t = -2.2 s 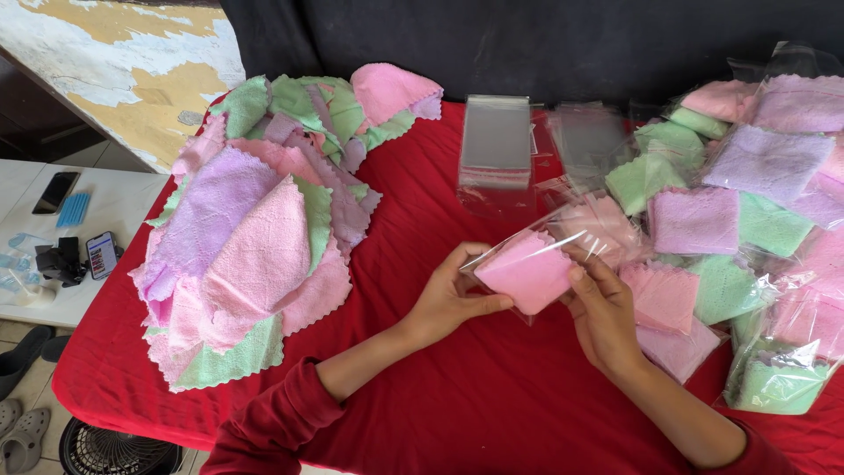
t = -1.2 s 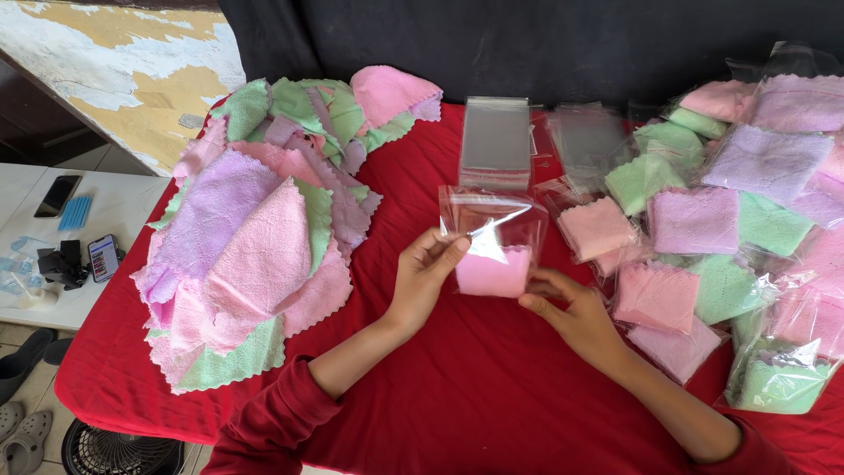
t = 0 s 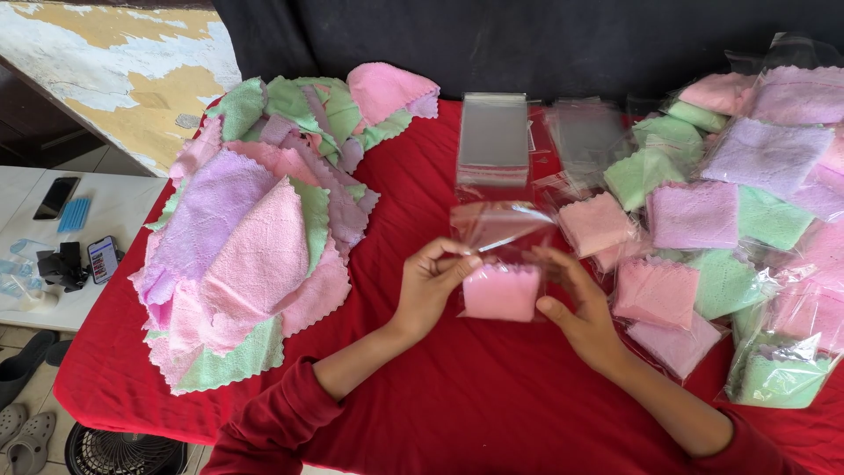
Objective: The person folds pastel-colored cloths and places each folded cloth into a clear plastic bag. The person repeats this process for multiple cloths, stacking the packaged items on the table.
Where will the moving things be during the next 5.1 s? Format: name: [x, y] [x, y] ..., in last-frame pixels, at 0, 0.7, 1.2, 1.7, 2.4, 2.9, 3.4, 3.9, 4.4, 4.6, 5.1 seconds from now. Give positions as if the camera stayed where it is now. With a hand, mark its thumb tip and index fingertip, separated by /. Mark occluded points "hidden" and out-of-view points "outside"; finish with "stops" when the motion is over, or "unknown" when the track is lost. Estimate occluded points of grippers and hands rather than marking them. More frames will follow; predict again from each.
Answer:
folded pink cloth in clear bag: [501, 285] [552, 285] outside [773, 237] stops
green and pink two-sided cloth: [260, 252] [260, 252] [260, 252] [260, 252] [260, 252] [284, 235] [492, 335] [515, 295] [488, 326] stops
left hand: [480, 258]/[476, 250] [495, 288]/[513, 262] [530, 399]/[535, 319] [530, 395]/[539, 316] [418, 225]/[402, 227] [334, 201]/[307, 202] [474, 343]/[481, 330] [424, 260]/[434, 249] [414, 370]/[421, 362] [433, 359]/[438, 352] [467, 322]/[450, 269]
right hand: [536, 296]/[537, 249] [554, 295]/[566, 257] outside [730, 270]/[752, 233] [503, 342]/[498, 294] [504, 341]/[499, 294] [524, 340]/[535, 300] [632, 259]/[628, 285] [599, 394]/[572, 367] [590, 374]/[566, 340] [534, 336]/[539, 287]

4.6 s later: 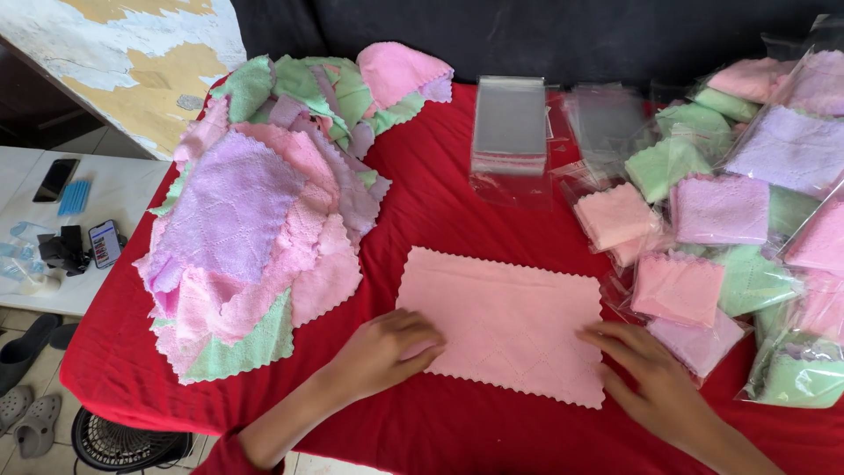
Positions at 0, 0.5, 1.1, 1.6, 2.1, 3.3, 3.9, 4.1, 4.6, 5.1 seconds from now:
green and pink two-sided cloth: [500, 323] [500, 323] [508, 327] [537, 327] [539, 326] [505, 321] [505, 318] [502, 314] [501, 332] [512, 304]
left hand: [440, 353]/[445, 347] [474, 315]/[457, 261] [454, 289]/[446, 279] [518, 327]/[543, 307] [563, 389]/[570, 369] [494, 272]/[494, 256] [510, 375]/[521, 360] [501, 354]/[503, 372] [517, 370]/[508, 362] [497, 311]/[492, 315]
right hand: [599, 370]/[575, 335] [542, 331]/[548, 281] [578, 349]/[573, 311] [603, 355]/[600, 331] [589, 354]/[608, 364] [506, 335]/[487, 313] [503, 320]/[495, 269] [509, 317]/[504, 265] [517, 369]/[514, 347] [529, 300]/[525, 288]

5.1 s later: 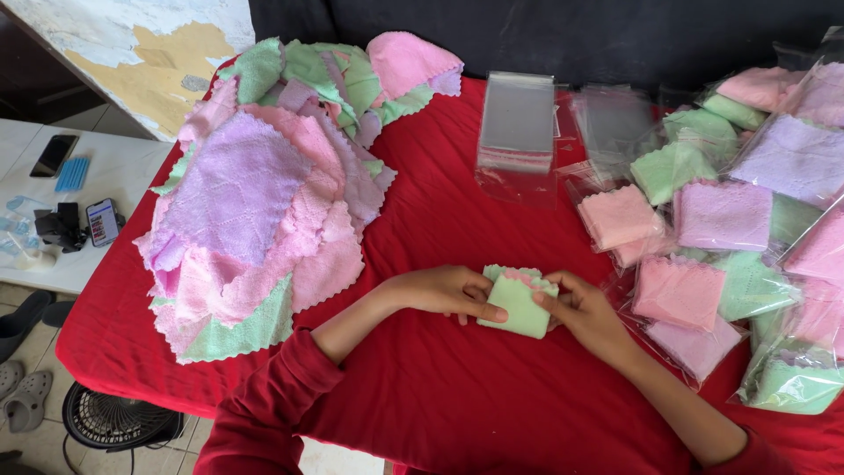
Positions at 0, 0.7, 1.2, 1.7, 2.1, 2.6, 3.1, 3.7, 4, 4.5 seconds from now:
green and pink two-sided cloth: [517, 302] [510, 291] [515, 293] [515, 293] [515, 293] [515, 293] [515, 293] [515, 293] [515, 293] [529, 315]
clear plastic bag: hidden hidden [597, 113] [596, 124] [640, 40] [510, 274] [511, 284] [531, 281] [503, 258] [512, 286]
left hand: [505, 308]/[498, 312] [517, 324]/[534, 295] [515, 330]/[534, 296] [512, 328]/[541, 296] [513, 314]/[527, 280] [507, 286]/[522, 256] [506, 267]/[518, 254] [543, 312]/[520, 238] [489, 245]/[508, 219] [507, 270]/[536, 277]
right hand: [535, 299]/[531, 287] [519, 258]/[517, 263] [595, 129]/[607, 134] [602, 132]/[589, 144] [632, 81]/[625, 82] [509, 326]/[505, 317] [566, 239]/[545, 249] [529, 310]/[532, 300] [557, 267]/[548, 256] [537, 305]/[539, 283]

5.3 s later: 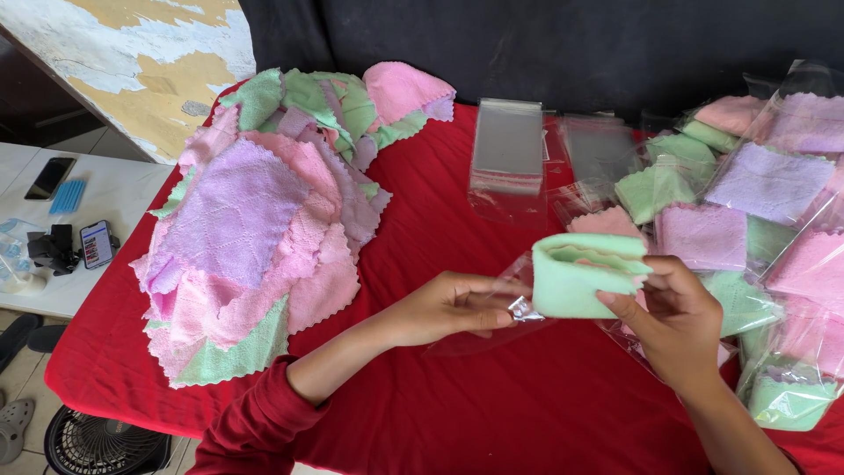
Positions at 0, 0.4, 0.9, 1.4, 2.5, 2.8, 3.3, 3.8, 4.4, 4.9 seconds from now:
green and pink two-sided cloth: [587, 276] [551, 291] [554, 296] [561, 290] [500, 251] [504, 247] [512, 249] [506, 244] [502, 244] [500, 248]
clear plastic bag: [491, 306] [489, 322] [484, 320] [500, 276] [476, 223] [485, 223] [490, 222] [489, 218] [492, 231] [503, 246]
left hand: [504, 319]/[530, 288] [501, 308]/[527, 285] [504, 310]/[525, 273] [499, 345]/[516, 272] [511, 282]/[515, 261] [530, 295]/[522, 262] [477, 248]/[481, 224] [497, 267]/[479, 223] [510, 277]/[500, 244] [520, 299]/[517, 267]
right hand: [605, 300]/[623, 267] [579, 305]/[576, 275] [562, 311]/[564, 268] [570, 280]/[568, 271] [533, 278]/[529, 264] [531, 267]/[530, 262] [527, 272]/[527, 268] [524, 269]/[528, 268] [524, 270]/[525, 263] [521, 273]/[520, 270]

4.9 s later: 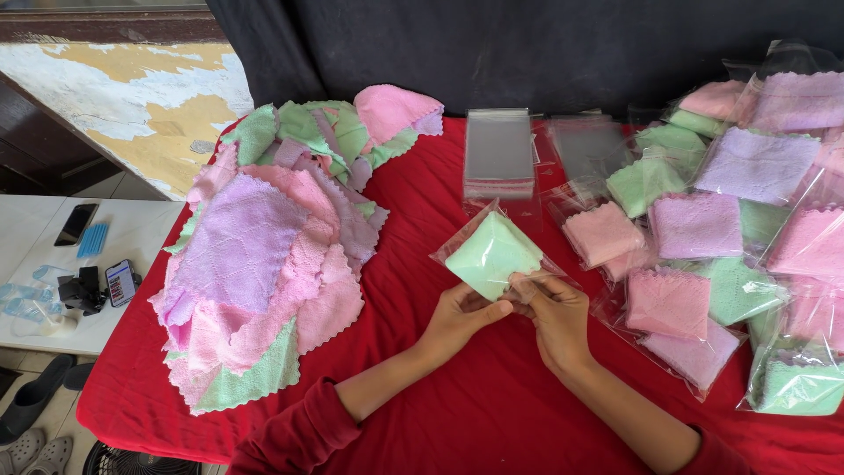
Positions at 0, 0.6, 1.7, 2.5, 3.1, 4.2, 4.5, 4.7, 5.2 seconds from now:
green and pink two-sided cloth: [493, 256] [486, 252] [522, 299] [533, 304] [513, 301] [504, 328] [509, 324] [513, 327] [510, 313]
clear plastic bag: [494, 255] [507, 247] [523, 277] [529, 279] [514, 278] [504, 305] [509, 301] [513, 303] [508, 288]
left hand: [514, 306]/[510, 274] [472, 259]/[470, 234] [494, 288]/[488, 242] [501, 307]/[503, 256] [493, 284]/[492, 278] [491, 304]/[490, 293] [498, 301]/[497, 290] [500, 303]/[500, 288] [482, 295]/[482, 272]
right hand: [516, 280]/[515, 276] [591, 253]/[596, 233] [543, 269]/[550, 278] [557, 259]/[566, 278] [530, 273]/[529, 253] [521, 296]/[514, 297] [526, 294]/[519, 290] [529, 295]/[523, 291] [536, 303]/[537, 284]

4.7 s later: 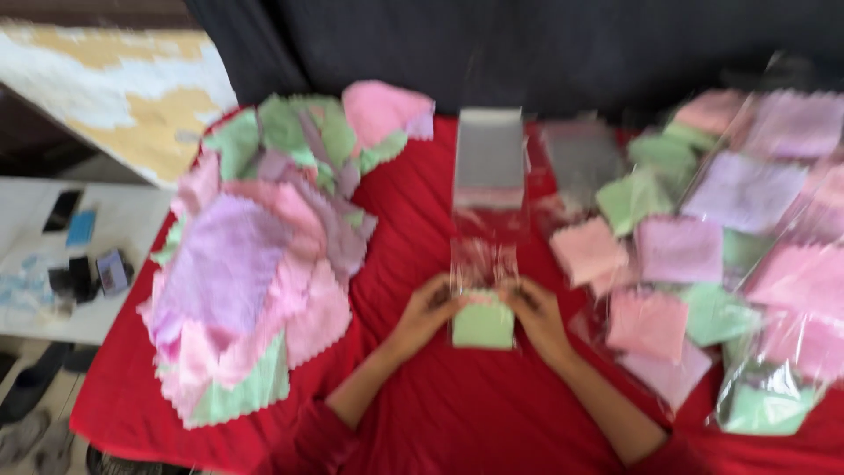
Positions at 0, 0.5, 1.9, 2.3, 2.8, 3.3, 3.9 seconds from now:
lavender and pink two-sided cloth: [224, 264] [224, 264] [224, 264] [199, 238] [328, 305] [446, 258] [477, 299]
left hand: [470, 298]/[472, 282] [453, 289]/[455, 266] [479, 308]/[482, 287] [280, 218]/[264, 207] [417, 268]/[414, 252] [395, 190]/[401, 189] [383, 335]/[387, 327]
right hand: [500, 289]/[495, 284] [507, 298]/[509, 278] [505, 327]/[501, 288] [490, 323]/[487, 287] [497, 318]/[511, 262] [532, 285]/[545, 262] [579, 376]/[570, 355]

